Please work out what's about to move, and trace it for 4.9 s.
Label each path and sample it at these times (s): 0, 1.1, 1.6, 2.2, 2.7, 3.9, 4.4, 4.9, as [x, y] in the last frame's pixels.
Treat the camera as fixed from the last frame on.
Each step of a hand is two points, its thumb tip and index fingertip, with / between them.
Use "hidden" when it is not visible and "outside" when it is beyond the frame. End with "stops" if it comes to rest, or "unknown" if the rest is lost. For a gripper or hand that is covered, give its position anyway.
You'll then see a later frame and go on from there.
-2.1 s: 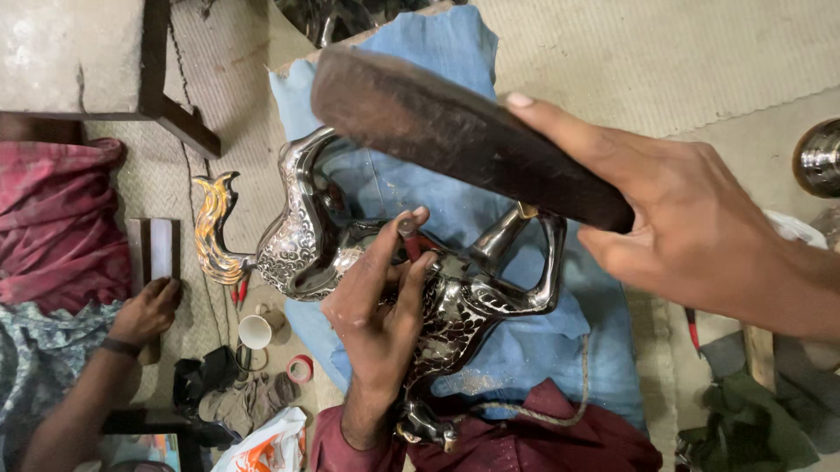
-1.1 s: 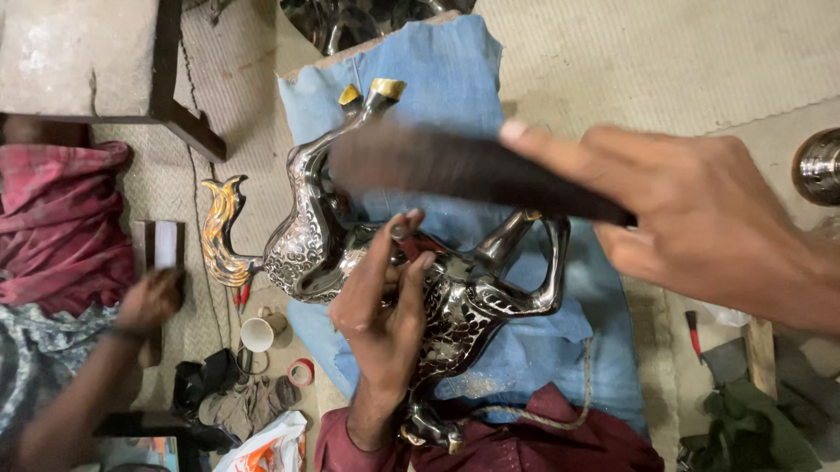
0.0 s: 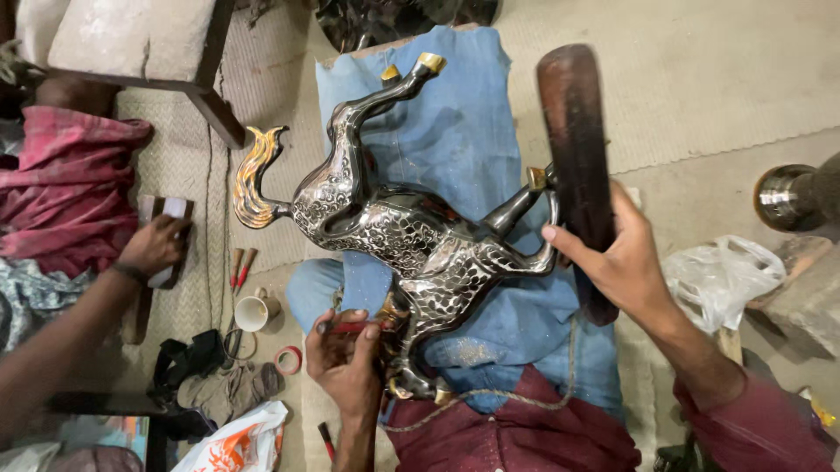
dark wooden striking stick: [581, 184] [604, 316] [573, 372] [635, 333] [671, 250] [515, 200] [490, 200] [533, 205]
red-handled engraving chisel: [352, 326] [245, 321] [211, 243] [287, 289] [409, 242] hidden [401, 274] [406, 277]
black and gold metal horse statue: [398, 233] [437, 241] [453, 243] [455, 247] [435, 252] stops
left hand: [368, 327]/[331, 309] [251, 312]/[197, 311] [213, 234]/[151, 219] [321, 281]/[281, 274] [427, 260]/[397, 217] [408, 292]/[409, 276] [414, 287]/[398, 263] [420, 286]/[407, 261]
right hand: [548, 233]/[568, 193] [571, 362]/[579, 317] [558, 421]/[558, 368] [606, 382]/[612, 349] [674, 372]/[658, 233] [537, 203]/[429, 213] [552, 211]/[439, 177] [589, 219]/[462, 190]

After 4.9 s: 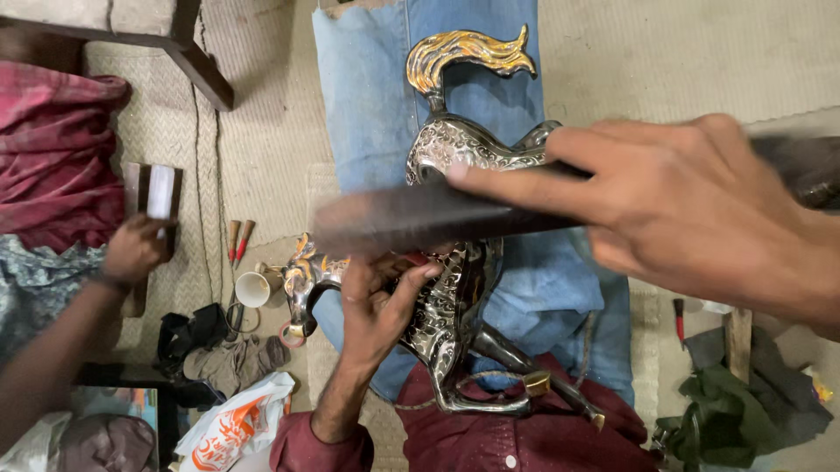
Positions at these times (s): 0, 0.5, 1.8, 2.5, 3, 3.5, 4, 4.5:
dark wooden striking stick: [558, 190] [539, 187] [575, 133] [581, 171] [602, 205] [596, 213] [602, 207] [600, 204]
red-handled engraving chisel: [415, 258] [420, 255] [423, 239] [397, 227] [430, 254] [434, 253] [439, 253] [442, 254]
left hand: [429, 268]/[415, 242] [434, 269]/[418, 241] [437, 252]/[417, 221] [423, 240]/[391, 202] [446, 273]/[438, 244] [446, 273]/[445, 250] [449, 272]/[448, 241] [451, 271]/[452, 239]
right hand: [618, 206]/[481, 173] [620, 206]/[498, 150] [635, 165]/[552, 54] [638, 186]/[515, 127] [644, 213]/[550, 167] [631, 231]/[544, 178] [630, 232]/[559, 150] [649, 219]/[559, 166]

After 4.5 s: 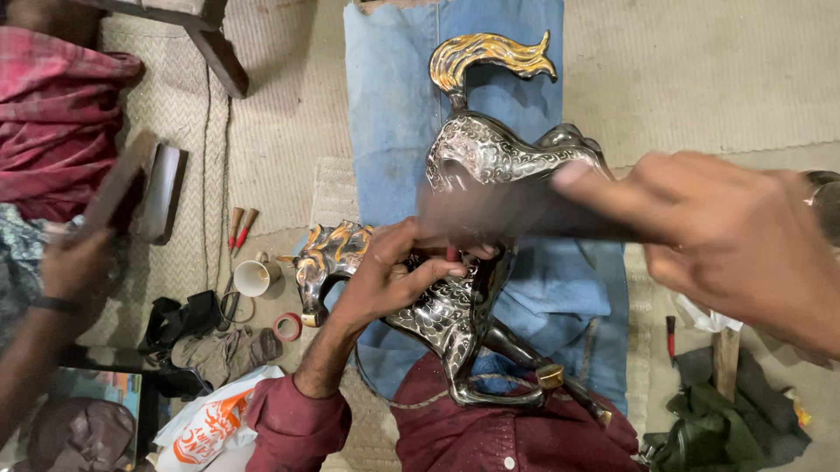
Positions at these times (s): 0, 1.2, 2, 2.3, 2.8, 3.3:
dark wooden striking stick: [610, 214] [622, 213] [612, 210] [599, 212] [579, 218] [570, 221]
red-handled engraving chisel: [451, 253] hidden [431, 250] [432, 261] stops
left hand: [459, 270]/[463, 239] [458, 265]/[462, 237] [448, 265]/[422, 231] [443, 272]/[425, 243] [432, 278]/[431, 256] [438, 274]/[441, 255]
right hand: [656, 232]/[574, 173] [669, 227]/[570, 178] [645, 228]/[549, 173] [631, 215]/[534, 180] [618, 219]/[531, 172] [634, 244]/[535, 179]

